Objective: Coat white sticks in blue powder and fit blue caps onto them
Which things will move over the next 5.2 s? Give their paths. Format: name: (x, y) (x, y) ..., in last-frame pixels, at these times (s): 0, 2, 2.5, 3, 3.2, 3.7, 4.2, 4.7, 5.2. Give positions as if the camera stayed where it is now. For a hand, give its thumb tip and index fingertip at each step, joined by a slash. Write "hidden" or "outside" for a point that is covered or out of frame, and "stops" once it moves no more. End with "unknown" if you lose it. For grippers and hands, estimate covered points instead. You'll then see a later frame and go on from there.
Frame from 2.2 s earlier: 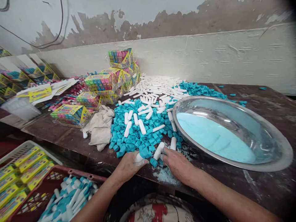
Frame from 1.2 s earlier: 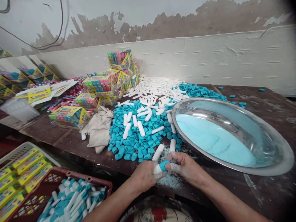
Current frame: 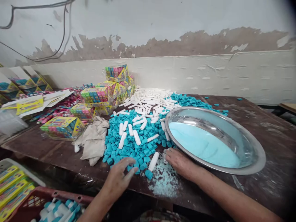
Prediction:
white stick: (165, 157) hidden (210, 136) (224, 142) (222, 141) (177, 131) (142, 157) (132, 158) (135, 163)
left hand: (137, 167)/(138, 163) (181, 138)/(177, 143) (181, 139)/(177, 138) (202, 145)/(208, 147) (199, 144)/(206, 146) (170, 136)/(170, 136) (145, 159)/(146, 162) (139, 160)/(139, 162) (141, 164)/(142, 166)
right hand: (171, 160)/(163, 158) (196, 147)/(194, 150) (202, 144)/(199, 141) (211, 148)/(206, 144) (216, 147)/(206, 138) (219, 154)/(210, 148) (165, 161)/(168, 148) (180, 164)/(171, 153) (169, 157)/(164, 156)

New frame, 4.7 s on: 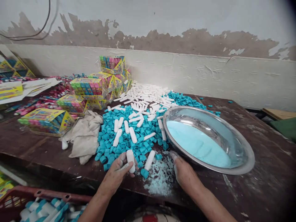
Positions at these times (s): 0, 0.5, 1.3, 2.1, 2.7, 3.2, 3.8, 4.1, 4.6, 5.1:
white stick: (131, 161) (134, 166) (153, 170) (160, 177) (159, 168) (124, 160) (142, 169) (146, 173) (129, 185) hidden
blue cap: hidden hidden (160, 166) (168, 173) (165, 166) (130, 153) (148, 164) (153, 168) (137, 178) hidden
blue cap: (145, 173) (145, 173) (145, 173) (145, 173) (145, 173) (145, 173) (158, 158) hidden hidden hidden
left hand: (136, 160)/(136, 162) (138, 165)/(139, 166) (157, 172)/(159, 167) (168, 185)/(158, 183) (158, 173)/(156, 170) (132, 161)/(126, 164) (148, 174)/(146, 176) (153, 178)/(150, 176) (132, 190)/(128, 188) (126, 175)/(129, 170)
right hand: (176, 163)/(167, 152) (165, 156)/(160, 155) (163, 168)/(161, 164) (169, 175)/(172, 175) (165, 167)/(169, 167) (148, 175)/(147, 173) (158, 158)/(159, 158) (156, 168)/(156, 169) (150, 179)/(146, 167) (160, 160)/(153, 157)

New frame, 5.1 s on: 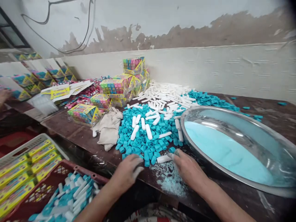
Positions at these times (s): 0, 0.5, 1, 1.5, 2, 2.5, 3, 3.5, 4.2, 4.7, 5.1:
white stick: (165, 158) (168, 162) (215, 149) (204, 149) (200, 147) (206, 147) (213, 146) (216, 144) (180, 130) (148, 148) (145, 152)
left hand: (141, 166)/(144, 162) (168, 165)/(173, 161) (196, 143)/(192, 150) (198, 144)/(197, 148) (199, 144)/(197, 148) (198, 144)/(196, 148) (199, 143)/(190, 150) (223, 142)/(218, 145) (184, 130)/(181, 132) (151, 145)/(152, 148) (147, 148)/(149, 151)
right hand: (175, 160)/(168, 156) (179, 167)/(171, 162) (228, 149)/(222, 151) (212, 154)/(206, 153) (211, 153)/(205, 154) (218, 153)/(217, 158) (220, 154)/(217, 152) (232, 150)/(219, 141) (241, 155)/(231, 150) (169, 148)/(169, 151) (168, 153)/(167, 151)

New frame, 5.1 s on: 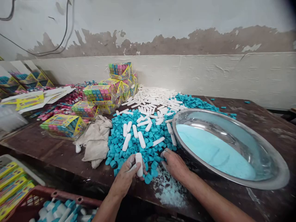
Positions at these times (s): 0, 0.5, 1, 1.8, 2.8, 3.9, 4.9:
white stick: (139, 165) (153, 169) (157, 177) (167, 184) hidden hidden hidden
white stick: (142, 139) (142, 139) (142, 139) (142, 139) (142, 139) (181, 162) (197, 152)
blue cap: hidden (161, 164) (171, 165) (175, 181) hidden hidden hidden
left hand: (142, 161)/(144, 163) (156, 166)/(156, 165) (163, 174)/(163, 178) (168, 188)/(164, 184) outside (186, 171)/(186, 167) (191, 146)/(186, 153)
right hand: (163, 161)/(162, 158) (166, 167)/(161, 162) (170, 166)/(170, 159) (178, 185)/(177, 188) (183, 179)/(177, 167) (184, 169)/(180, 166) (206, 150)/(208, 155)

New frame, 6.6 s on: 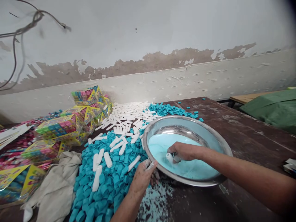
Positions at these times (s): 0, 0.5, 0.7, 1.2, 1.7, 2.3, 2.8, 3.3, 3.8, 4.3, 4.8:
white stick: (170, 158) (176, 154) (175, 152) (134, 163) (114, 201) (112, 202) (122, 204) (132, 217) outside (132, 218) (122, 214)
blue cap: hidden hidden hidden hidden hidden hidden (132, 196) (145, 205) (150, 214) (150, 218) (128, 203)
left hand: (157, 160)/(155, 169) (176, 159)/(173, 158) (170, 155)/(172, 156) (140, 168)/(141, 167) (119, 205)/(121, 206) (116, 206)/(121, 199) (126, 210)/(128, 207) outside outside unknown
right hand: (176, 163)/(174, 162) (185, 156)/(179, 155) (190, 158)/(173, 150) (182, 169)/(177, 168) (146, 176)/(141, 176) (133, 185)/(134, 181) (136, 199)/(128, 197) (147, 203)/(145, 203) (155, 219)/outside (157, 220)/outside (150, 181)/(149, 184)

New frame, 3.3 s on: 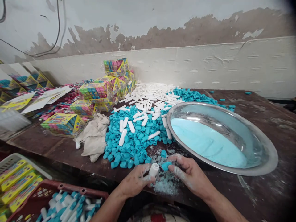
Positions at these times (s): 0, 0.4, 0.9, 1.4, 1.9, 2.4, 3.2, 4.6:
white stick: (153, 171) (160, 178) (151, 172) (143, 167) (146, 171) (153, 176) hidden hidden
blue cap: (166, 166) (168, 175) (167, 176) (148, 161) (152, 166) (158, 172) hidden hidden
blue cap: (164, 154) (164, 154) (164, 154) (164, 155) (161, 159) hidden hidden hidden
left hand: (157, 179)/(158, 182) (162, 186)/(161, 186) unknown
right hand: (169, 166)/(166, 165) (172, 178)/(171, 181) (173, 180)/(171, 182) (167, 153)/(166, 155) (163, 158)/(162, 156) (163, 174)/(161, 176) (162, 175)/(161, 171) unknown

